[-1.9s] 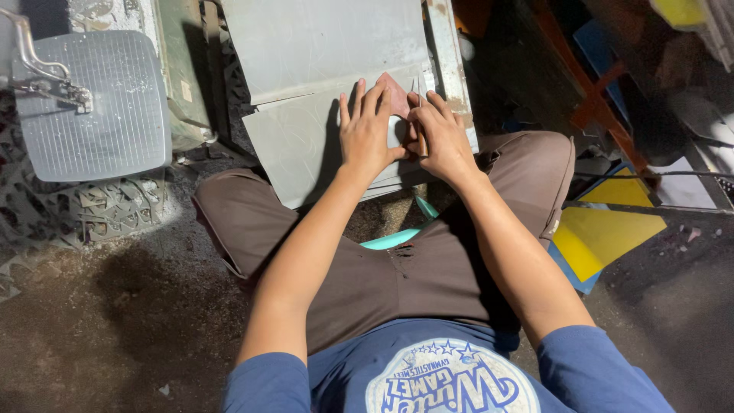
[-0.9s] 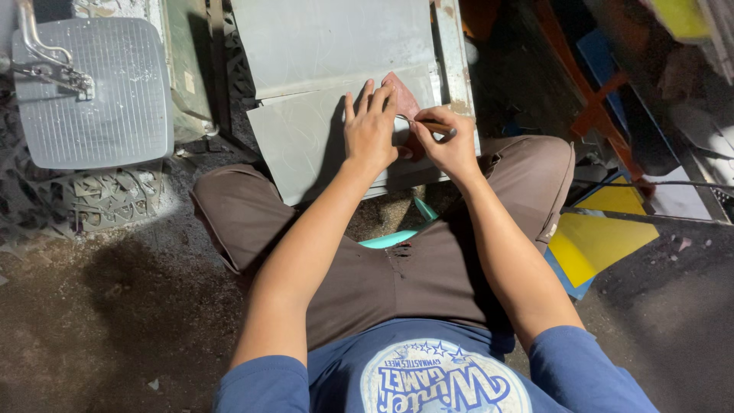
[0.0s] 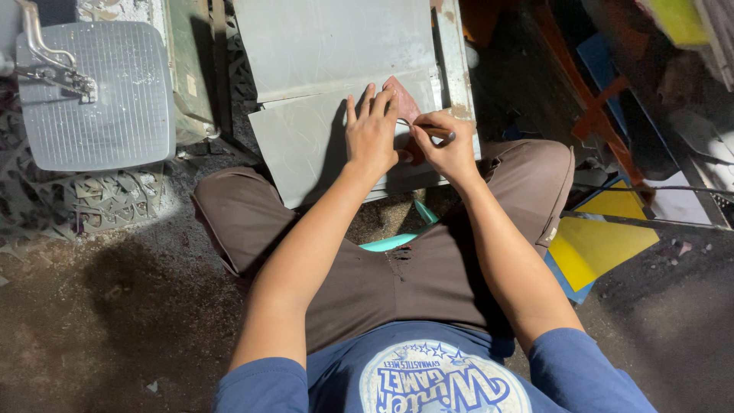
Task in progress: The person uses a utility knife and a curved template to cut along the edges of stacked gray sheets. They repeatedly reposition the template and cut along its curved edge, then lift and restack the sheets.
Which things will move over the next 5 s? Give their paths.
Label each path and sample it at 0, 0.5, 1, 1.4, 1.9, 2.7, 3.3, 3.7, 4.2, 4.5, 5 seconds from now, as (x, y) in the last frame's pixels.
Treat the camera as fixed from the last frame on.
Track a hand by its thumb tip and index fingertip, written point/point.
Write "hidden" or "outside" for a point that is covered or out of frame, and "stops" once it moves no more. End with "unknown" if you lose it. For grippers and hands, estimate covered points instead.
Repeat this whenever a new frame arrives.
reddish-brown curved template: (411, 114) (411, 118) (411, 120) (411, 121) (414, 117) hidden hidden hidden hidden (390, 106) (396, 115)
wooden-handled scribing knife: (431, 130) (425, 143) (421, 150) (412, 161) (457, 139) (421, 182) (422, 182) (430, 182) (497, 150) (443, 67) (377, 66)
left hand: (392, 155)/(393, 98) (393, 154)/(390, 98) (392, 144)/(391, 95) (382, 142)/(389, 96) (404, 152)/(387, 96) (401, 153)/(393, 109) (398, 137)/(392, 111) (401, 145)/(391, 114) (400, 139)/(395, 110) (410, 138)/(405, 109) (423, 150)/(434, 121)
right hand: (413, 128)/(415, 123) (417, 140)/(418, 137) (410, 145)/(417, 148) (403, 160)/(404, 159) (442, 134)/(443, 139) (408, 177)/(409, 171) (410, 176)/(410, 171) (422, 180)/(424, 178) (480, 132)/(479, 137) (416, 66)/(420, 71) (377, 85)/(385, 85)

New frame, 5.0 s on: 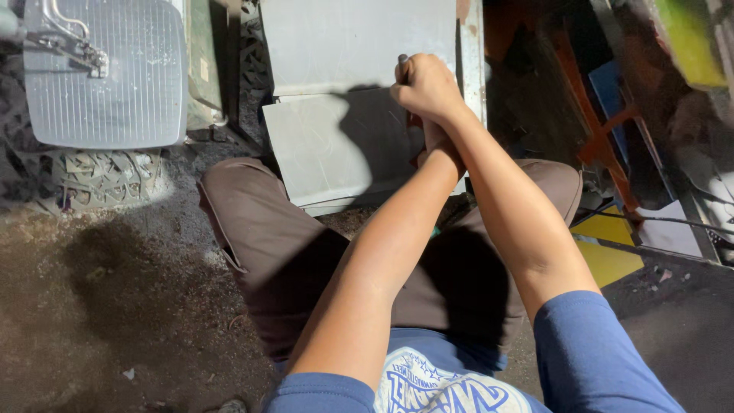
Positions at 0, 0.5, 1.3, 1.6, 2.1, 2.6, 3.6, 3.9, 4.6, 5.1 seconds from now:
reddish-brown curved template: (413, 122) (415, 125) (412, 126) (410, 123) (408, 117) (409, 116) (411, 121) (410, 123) (426, 131) (449, 174)
wooden-handled scribing knife: (403, 71) (398, 79) (396, 78) (397, 72) (397, 53) (408, 48) (420, 51) (454, 36) (497, 112) (498, 137)
left hand: (437, 158)/(451, 130) (436, 163)/(452, 135) (431, 160)/(449, 130) (426, 156)/(444, 123) (419, 159)/(430, 111) (426, 150)/(425, 112) (429, 143)/(423, 106) (423, 145)/(420, 110) (423, 170)/(408, 112) (426, 207)/(425, 200)
right hand: (400, 90)/(408, 91) (400, 96)/(407, 95) (398, 96)/(410, 96) (395, 93)/(406, 92) (391, 73)/(406, 77) (398, 61)/(408, 69) (409, 58)/(416, 67) (438, 31)/(443, 42) (479, 97)/(479, 95) (481, 125)/(482, 116)

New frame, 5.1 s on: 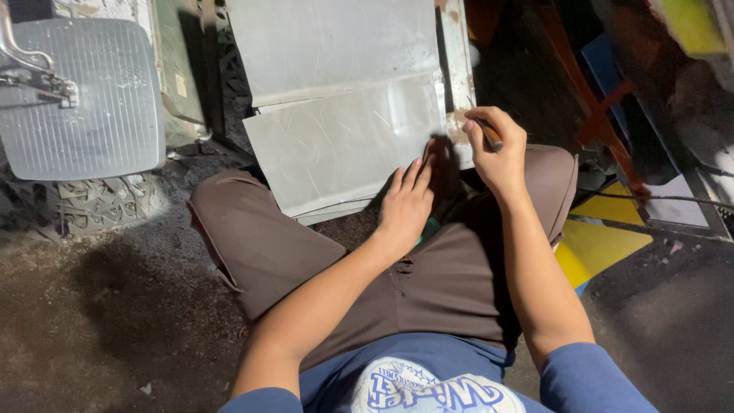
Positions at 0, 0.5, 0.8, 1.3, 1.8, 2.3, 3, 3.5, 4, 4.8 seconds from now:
reddish-brown curved template: (443, 172) (441, 178) (443, 175) (440, 165) (446, 145) (420, 113) (428, 121) (433, 121) (432, 124) (429, 126)
wooden-handled scribing knife: (487, 133) (451, 136) (451, 139) (461, 130) (485, 114) (466, 145) (447, 132) (443, 135) stops
left hand: (421, 206)/(420, 200) (413, 196)/(423, 184) (388, 162)/(370, 116) (359, 179)/(346, 108) (401, 161)/(397, 123) (399, 121)/(404, 113) (388, 122)/(405, 109) (387, 120)/(410, 97) (384, 119)/(407, 98) (381, 118)/(404, 99)
right hand: (469, 122)/(470, 113) (442, 143)/(452, 122) (445, 144)/(451, 128) (446, 131)/(455, 122) (461, 110)/(473, 101) (440, 132)/(446, 122) (430, 143)/(449, 113) (433, 149)/(445, 121) (427, 151)/(443, 121) (422, 154)/(440, 123)

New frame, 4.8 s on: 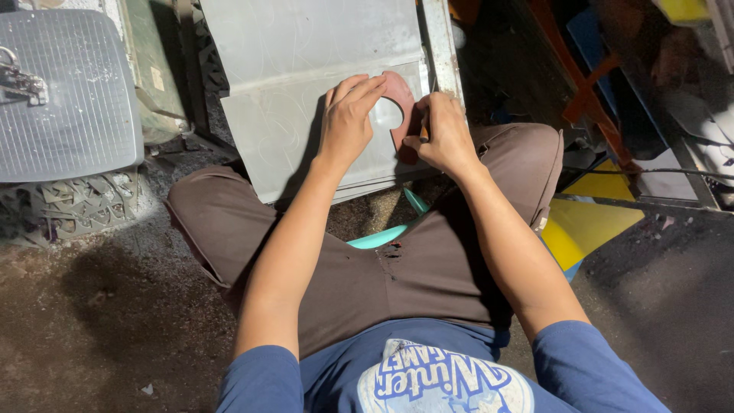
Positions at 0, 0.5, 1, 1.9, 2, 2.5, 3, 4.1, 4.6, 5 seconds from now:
left hand: (362, 106)/(383, 85) (369, 110)/(391, 93) (364, 102)/(372, 43) (397, 124)/(396, 81) (399, 130)/(393, 76) (397, 140)/(391, 89) (401, 121)/(402, 88) (398, 140)/(380, 74) (402, 138)/(394, 86) (404, 147)/(395, 83)

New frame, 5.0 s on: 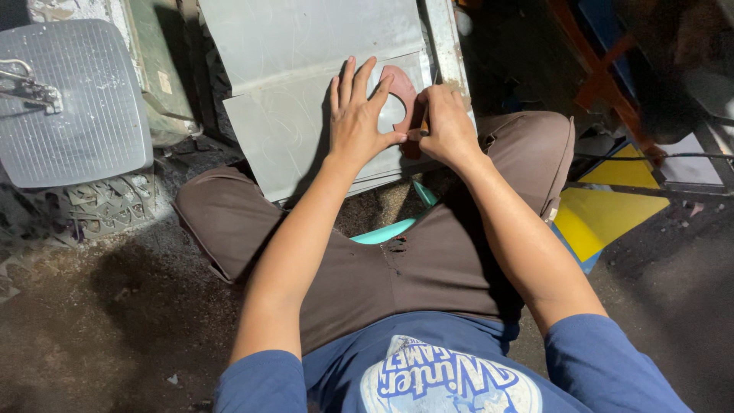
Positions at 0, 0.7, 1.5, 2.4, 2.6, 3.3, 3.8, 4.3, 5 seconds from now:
reddish-brown curved template: (413, 108) (407, 101) (408, 99) (403, 104) (404, 104) (405, 112) (405, 112) (406, 114) (414, 126)
wooden-handled scribing knife: (425, 117) (425, 107) (424, 106) (409, 119) (413, 122) (420, 134) (415, 144) (431, 129) (406, 180)
left hand: (403, 142)/(391, 78) (383, 131)/(391, 79) (373, 125)/(392, 79) (370, 131)/(387, 84) (370, 134)/(386, 83) (388, 142)/(384, 81) (393, 140)/(383, 81) (389, 140)/(381, 80) (403, 95)/(403, 86)
right hand: (411, 136)/(425, 101) (407, 104)/(412, 104) (406, 101)/(411, 99) (397, 116)/(396, 111) (400, 116)/(400, 113) (411, 132)/(411, 128) (401, 138)/(407, 138) (411, 120)/(407, 128) (397, 171)/(392, 161)

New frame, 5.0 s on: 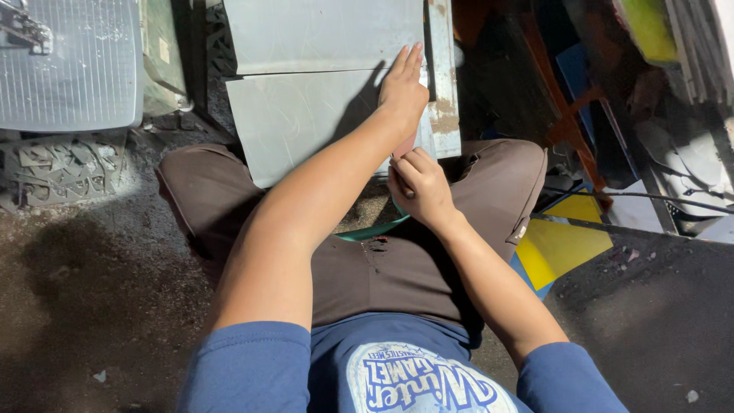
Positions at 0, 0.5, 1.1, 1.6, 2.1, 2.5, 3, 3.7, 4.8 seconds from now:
reddish-brown curved template: (408, 138) (409, 136) (411, 136) (406, 142) (405, 138) (406, 138) (406, 138) (395, 107) (389, 100)
wooden-handled scribing knife: (403, 182) (397, 175) (397, 173) (409, 182) (419, 184) (426, 179) (436, 177) (498, 116) (403, 53)
left hand: (403, 107)/(403, 99) (391, 117)/(395, 107) (396, 113)/(400, 104) (390, 113)/(393, 105) (392, 111)/(392, 105) (389, 112)/(390, 107) (388, 113)/(391, 105) (391, 130)/(406, 93) (413, 131)/(417, 97)
right hand: (394, 173)/(392, 162) (391, 164)/(389, 151) (391, 162)/(390, 154) (400, 179)/(400, 169) (408, 180)/(409, 175) (416, 172)/(415, 168) (426, 169)/(425, 168) (496, 101)/(488, 107) (396, 59)/(400, 68)

